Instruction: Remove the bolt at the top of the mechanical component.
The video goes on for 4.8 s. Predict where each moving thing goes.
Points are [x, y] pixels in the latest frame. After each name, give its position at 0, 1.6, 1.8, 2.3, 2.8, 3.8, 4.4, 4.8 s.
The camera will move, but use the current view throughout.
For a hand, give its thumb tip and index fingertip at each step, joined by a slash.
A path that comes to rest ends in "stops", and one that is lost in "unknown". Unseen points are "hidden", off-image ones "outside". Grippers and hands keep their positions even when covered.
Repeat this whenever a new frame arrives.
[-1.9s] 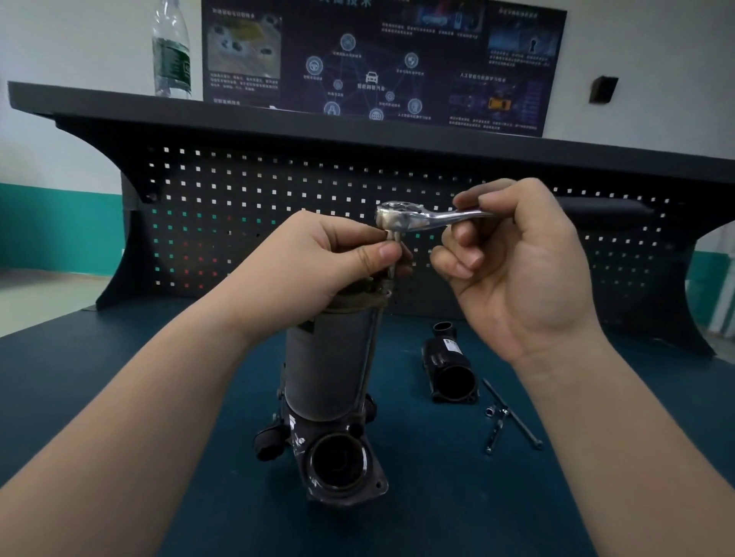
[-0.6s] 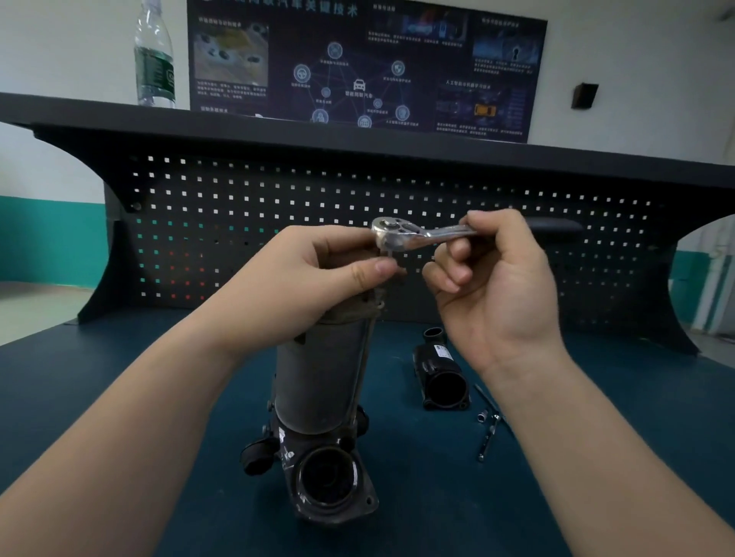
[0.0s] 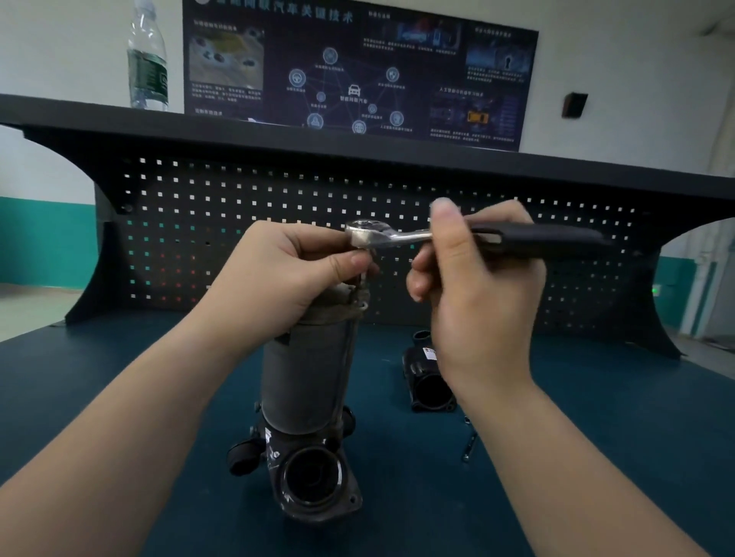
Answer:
ratchet wrench with black handle: [477, 238] [344, 302] [336, 299] [346, 297] [455, 243] [459, 227] [465, 246] [526, 232]
left hand: [368, 259]/[381, 248] [355, 288]/[367, 298] [358, 291]/[384, 302] [347, 288]/[385, 301] [376, 264]/[387, 259] [385, 262]/[400, 250] [380, 263]/[392, 259] [382, 335]/[362, 282]
right hand: [438, 203]/[449, 241] [313, 275]/[348, 283] [316, 278]/[348, 281] [334, 265]/[340, 269] [453, 225]/[448, 244] [454, 203]/[453, 221] [450, 219]/[452, 244] [482, 152]/[454, 229]

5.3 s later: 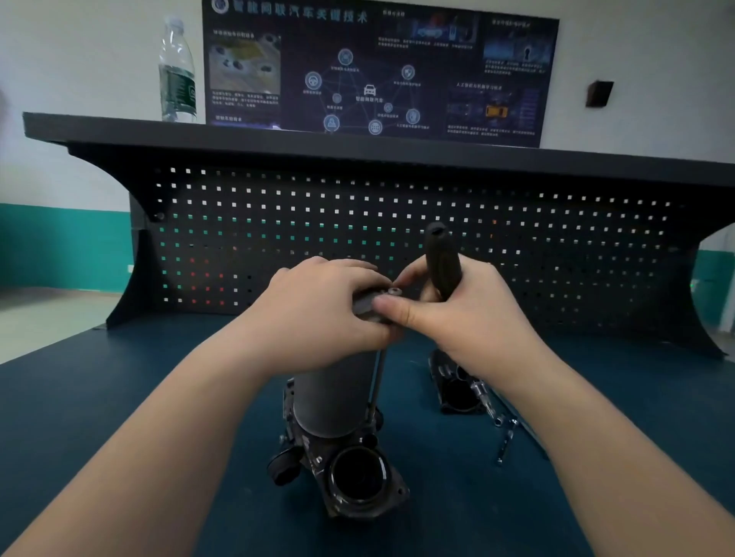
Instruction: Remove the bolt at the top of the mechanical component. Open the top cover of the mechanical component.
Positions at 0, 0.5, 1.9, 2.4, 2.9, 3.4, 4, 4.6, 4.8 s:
ratchet wrench with black handle: [451, 293] [469, 186] [587, 458] [571, 460] [471, 376] [402, 321] [397, 331] [408, 305] [379, 280]
grey cylindrical motor assembly: [333, 413] [327, 409] [338, 414] [330, 412] [330, 415] [315, 407] [319, 408] [325, 405] [327, 407]
long steel bolt: [378, 363] [407, 241] [551, 414] [529, 416] hidden hidden hidden hidden [522, 418]
round metal end cover: [365, 304] [366, 307] [351, 308] [354, 306] [348, 306] [322, 298] [330, 302] [338, 297] [337, 290]
left hand: [410, 326]/[406, 291] [402, 330]/[399, 287] [382, 336]/[395, 303] [385, 331]/[388, 282] [382, 331]/[371, 263] [363, 344]/[331, 277] [365, 342]/[326, 277] [388, 348]/[334, 281] [397, 357]/[346, 295]
right hand: [368, 300]/[395, 290] [404, 168]/[422, 187] [578, 437]/[566, 434] [548, 441]/[546, 445] [411, 317]/[421, 330] [323, 349]/[342, 275] [337, 327]/[354, 280] [340, 341]/[341, 278] [317, 329]/[328, 272]

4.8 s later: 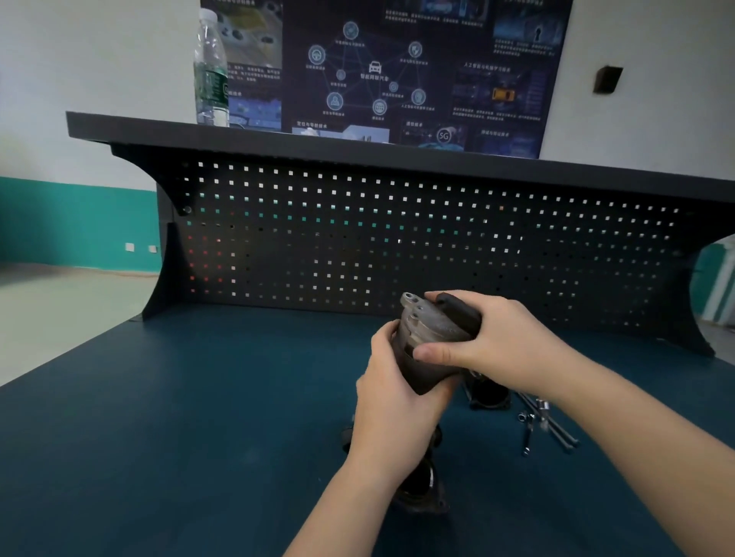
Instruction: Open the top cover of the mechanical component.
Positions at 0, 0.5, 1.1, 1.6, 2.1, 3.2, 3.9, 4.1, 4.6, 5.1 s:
ratchet wrench with black handle: [469, 320] [420, 312] [400, 309] [411, 297] [463, 257] [607, 439] [604, 438] [609, 438] [575, 481] [622, 487]
grey cylindrical motor assembly: [413, 419] [405, 421] [399, 422] [403, 420] [409, 418] [413, 423] [410, 421] [409, 423] [410, 422] [388, 412]
round metal end cover: [431, 326] [400, 332] [384, 328] [388, 321] [419, 261] [571, 393] [569, 403] [571, 406] [589, 413] [589, 413]
left hand: [467, 376]/[423, 322] [456, 373]/[408, 313] [447, 376]/[402, 315] [448, 378]/[399, 307] [451, 383]/[375, 291] [444, 386]/[388, 304] [433, 390]/[389, 306] [436, 388]/[388, 304] [443, 373]/[379, 269] [443, 339]/[436, 284]
right hand: [419, 361]/[417, 307] [382, 358]/[387, 332] [378, 360]/[379, 326] [383, 355]/[381, 324] [398, 277]/[407, 275] [580, 378]/[574, 400] [579, 387]/[590, 416] [588, 380]/[606, 411] [525, 419]/[545, 436] [429, 416]/[411, 495]

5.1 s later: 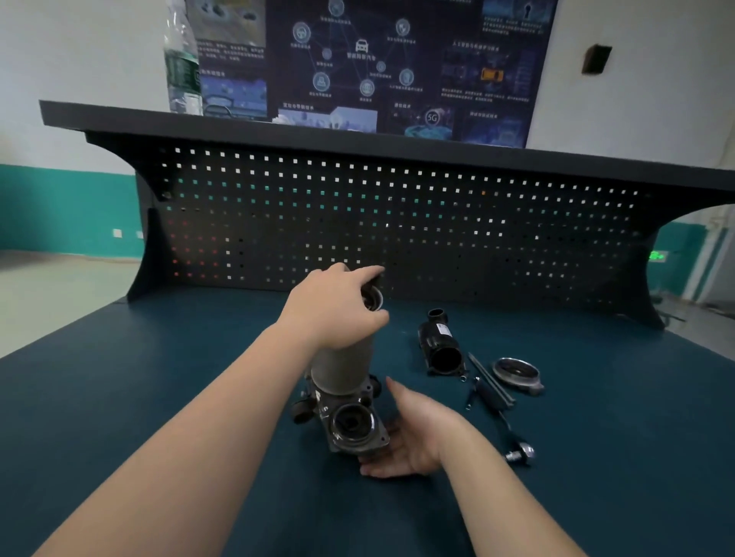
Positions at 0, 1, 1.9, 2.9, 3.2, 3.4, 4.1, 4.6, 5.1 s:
ratchet wrench with black handle: [504, 418] [504, 418] [504, 418] [504, 418] [504, 418] [504, 418] [504, 418] [508, 422] [522, 388]
grey cylindrical motor assembly: [341, 373] [428, 325] [377, 362] [357, 399] [355, 403] [358, 402] [342, 397] stops
left hand: [385, 309]/[384, 261] [389, 380]/[374, 292] [335, 407]/[298, 333] [412, 442]/[387, 342] [416, 446]/[386, 350] [419, 467]/[385, 348] [381, 393]/[377, 364] [381, 388]/[377, 363] [386, 390]/[384, 356]
right hand: [380, 378]/[363, 444] [478, 339]/[452, 323] [409, 358]/[432, 330] [423, 344]/[390, 357] [404, 365]/[400, 350] [401, 374]/[404, 353] [401, 363]/[396, 350] [485, 416]/[515, 430] [495, 358]/[511, 386]

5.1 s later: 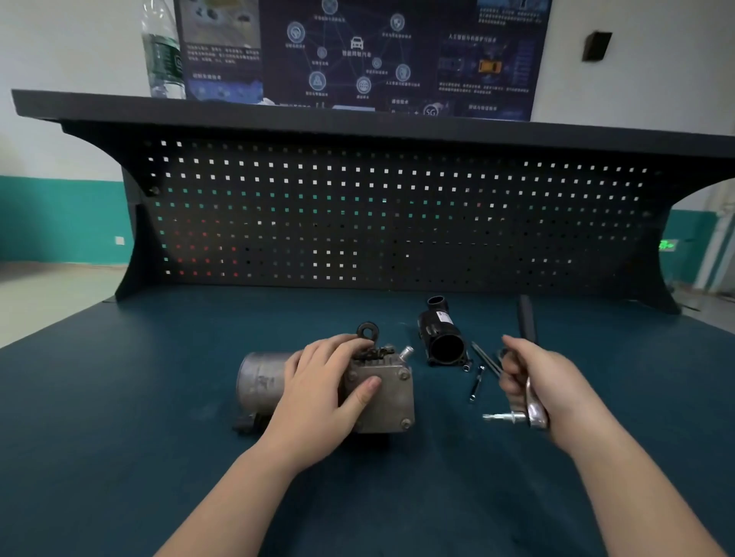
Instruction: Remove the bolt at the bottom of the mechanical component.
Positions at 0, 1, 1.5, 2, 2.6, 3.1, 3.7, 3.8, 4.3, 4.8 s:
ratchet wrench with black handle: [529, 370] [474, 368] [474, 376] [472, 366] [423, 469] [447, 457] [468, 410] [471, 423] [475, 383] [467, 407]
left hand: [377, 377]/[375, 341] [385, 383]/[394, 353] [390, 383]/[400, 355] [413, 386]/[427, 372] [416, 378]/[427, 379] [412, 380]/[434, 361] [414, 374]/[431, 366] [410, 372]/[427, 367] [403, 366]/[423, 362] [406, 366]/[418, 365]
right hand: [498, 340]/[517, 369] [469, 318]/[455, 360] [469, 330]/[451, 363] [463, 320]/[450, 377] [413, 504]/[426, 466] [424, 463]/[445, 477] [454, 405]/[488, 431] [453, 416]/[472, 448] [511, 354]/[513, 376] [466, 406]/[481, 443]

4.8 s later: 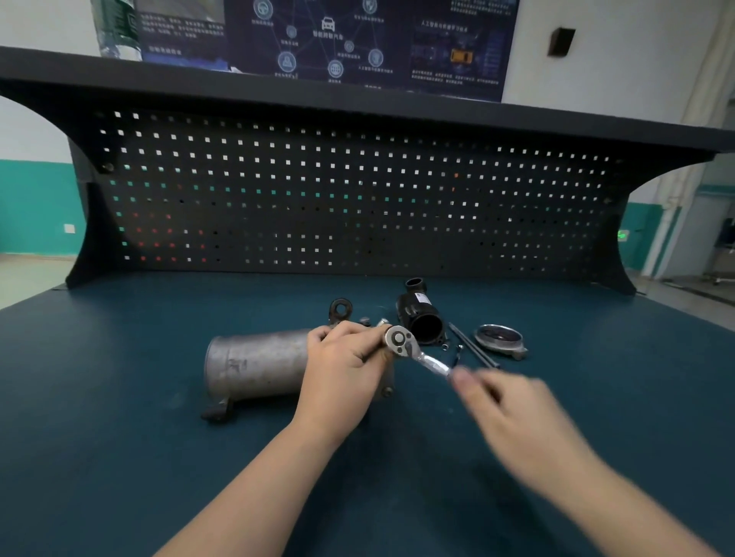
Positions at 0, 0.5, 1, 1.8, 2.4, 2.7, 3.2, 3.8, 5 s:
ratchet wrench with black handle: [455, 377] [458, 344] [468, 372] [514, 252] [457, 244] [456, 236] [445, 223] [434, 220] [368, 209]
grey cylindrical motor assembly: [299, 363] [299, 364] [302, 365] [301, 429] [310, 407] [302, 432] [298, 425] [308, 420] [302, 419]
left hand: [389, 342]/[402, 341] [401, 356]/[417, 349] [365, 408]/[367, 317] [350, 426]/[362, 294] [371, 325]/[348, 292] [392, 361]/[356, 299] [358, 306]/[359, 302] [325, 295]/[366, 276] [355, 265]/[368, 259]
right hand: [453, 376]/[466, 413] [456, 345]/[480, 358] [465, 383]/[497, 376] [507, 215]/[543, 305] [432, 213]/[464, 250] [431, 203]/[466, 242] [414, 203]/[464, 222] [403, 203]/[444, 219] [344, 201]/[366, 212]

